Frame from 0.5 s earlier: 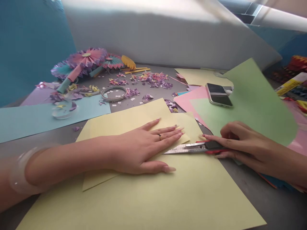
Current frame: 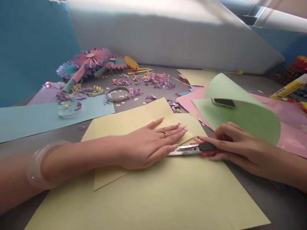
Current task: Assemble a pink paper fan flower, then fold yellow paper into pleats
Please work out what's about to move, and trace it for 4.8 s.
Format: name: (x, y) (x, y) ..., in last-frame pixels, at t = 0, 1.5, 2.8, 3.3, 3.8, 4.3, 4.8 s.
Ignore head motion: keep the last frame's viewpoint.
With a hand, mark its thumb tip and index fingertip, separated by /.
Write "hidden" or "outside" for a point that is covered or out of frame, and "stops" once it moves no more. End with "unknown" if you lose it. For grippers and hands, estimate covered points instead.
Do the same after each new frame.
red and black utility knife: (196, 149) (198, 150) (177, 158) (192, 159) (187, 98) (190, 102) (190, 102)
small yellow paper sheet with creases: (140, 134) (159, 128) (160, 127) (160, 128) (159, 125) (160, 124) (161, 123)
left hand: (177, 148)/(188, 133) (171, 141)/(185, 131) (169, 142)/(184, 132) (170, 143)/(184, 131) (174, 156)/(186, 131) unknown
right hand: (217, 153)/(198, 138) (223, 154)/(202, 137) (198, 158)/(182, 148) (216, 158)/(193, 140) (193, 100)/(191, 97) (221, 94)/(227, 88) unknown

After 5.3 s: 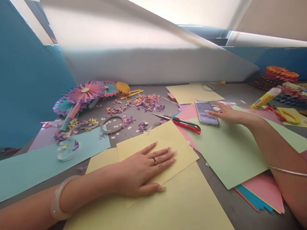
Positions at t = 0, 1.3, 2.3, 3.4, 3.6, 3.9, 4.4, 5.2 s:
small yellow paper sheet with creases: (154, 157) (151, 177) (145, 175) (147, 175) (147, 175) (147, 175) (148, 174) (148, 143)
left hand: (165, 192)/(179, 162) (159, 208)/(181, 197) (153, 200)/(163, 189) (155, 215)/(162, 192) (154, 215)/(162, 193) (154, 219)/(162, 194) (153, 214)/(163, 192) unknown
right hand: (204, 109)/(209, 101) (210, 111)/(211, 99) (207, 109)/(207, 104) unknown

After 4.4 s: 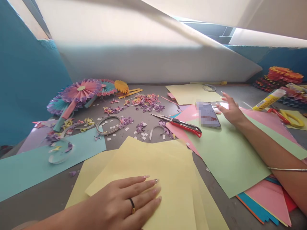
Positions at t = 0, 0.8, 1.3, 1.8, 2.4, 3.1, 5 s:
small yellow paper sheet with creases: (145, 181) (146, 146) (163, 185) (167, 185) (164, 186) (159, 178) (163, 173)
right hand: (215, 103)/(216, 97) (188, 157)/(170, 150) (208, 181)/(202, 187) outside (172, 172)/(164, 170) (168, 196)/(181, 192) (164, 162)/(176, 169)

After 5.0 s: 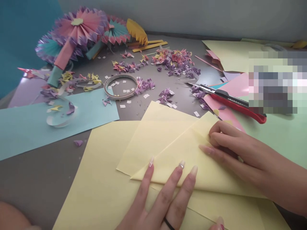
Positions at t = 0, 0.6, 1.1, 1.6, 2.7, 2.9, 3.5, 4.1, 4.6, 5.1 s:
small yellow paper sheet with creases: (201, 163) (201, 163) (201, 163) (201, 158) (204, 157) (201, 156) (204, 158) (197, 159) (197, 156) (215, 167)
right hand: (205, 149)/(222, 161) (206, 146)/(223, 161) (205, 145)/(222, 161) (244, 185)/(221, 180) (231, 196)/(230, 197) (245, 196)/(243, 200) (258, 201)/(246, 200) (241, 183)/(243, 192) (237, 172)/(240, 184) (265, 175)/(235, 148)

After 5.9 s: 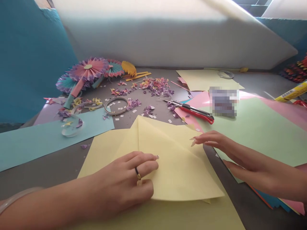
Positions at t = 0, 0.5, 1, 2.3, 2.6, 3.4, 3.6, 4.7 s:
small yellow paper sheet with creases: (173, 166) (169, 150) (166, 147) (163, 144) stops
left hand: (145, 181)/(144, 192) (150, 154)/(149, 162) (148, 147)/(144, 156) (159, 199)/(178, 167) (158, 206)/(176, 161) (160, 210)/(179, 161) (159, 212)/(178, 161) (164, 215)/(175, 165)
right hand: (222, 165)/(198, 143) (189, 160)/(180, 144) (185, 151)/(175, 140) (183, 150)/(172, 140) (183, 149)/(172, 139) (181, 146)/(171, 138) (181, 146)/(171, 138) (169, 161)/(157, 133)

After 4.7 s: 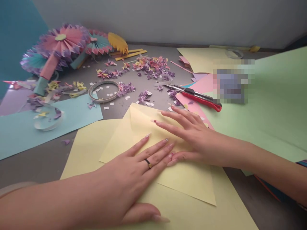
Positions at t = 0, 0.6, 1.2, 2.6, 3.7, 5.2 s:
red and black utility knife: (196, 96) (196, 96) (196, 96) (204, 92) (206, 131) (206, 131)
small yellow paper sheet with creases: (162, 137) (165, 138) (166, 138) (166, 155) (145, 134) (141, 134)
left hand: (166, 220)/(177, 159) (159, 221)/(176, 157) (127, 222)/(147, 161) (172, 152)/(163, 147) (162, 153)/(184, 137) (172, 148)/(180, 125)
right hand: (169, 155)/(155, 124) (192, 154)/(187, 110) (196, 153)/(187, 112) (212, 101)/(207, 94) (217, 136)/(202, 123) (226, 134)/(211, 122)

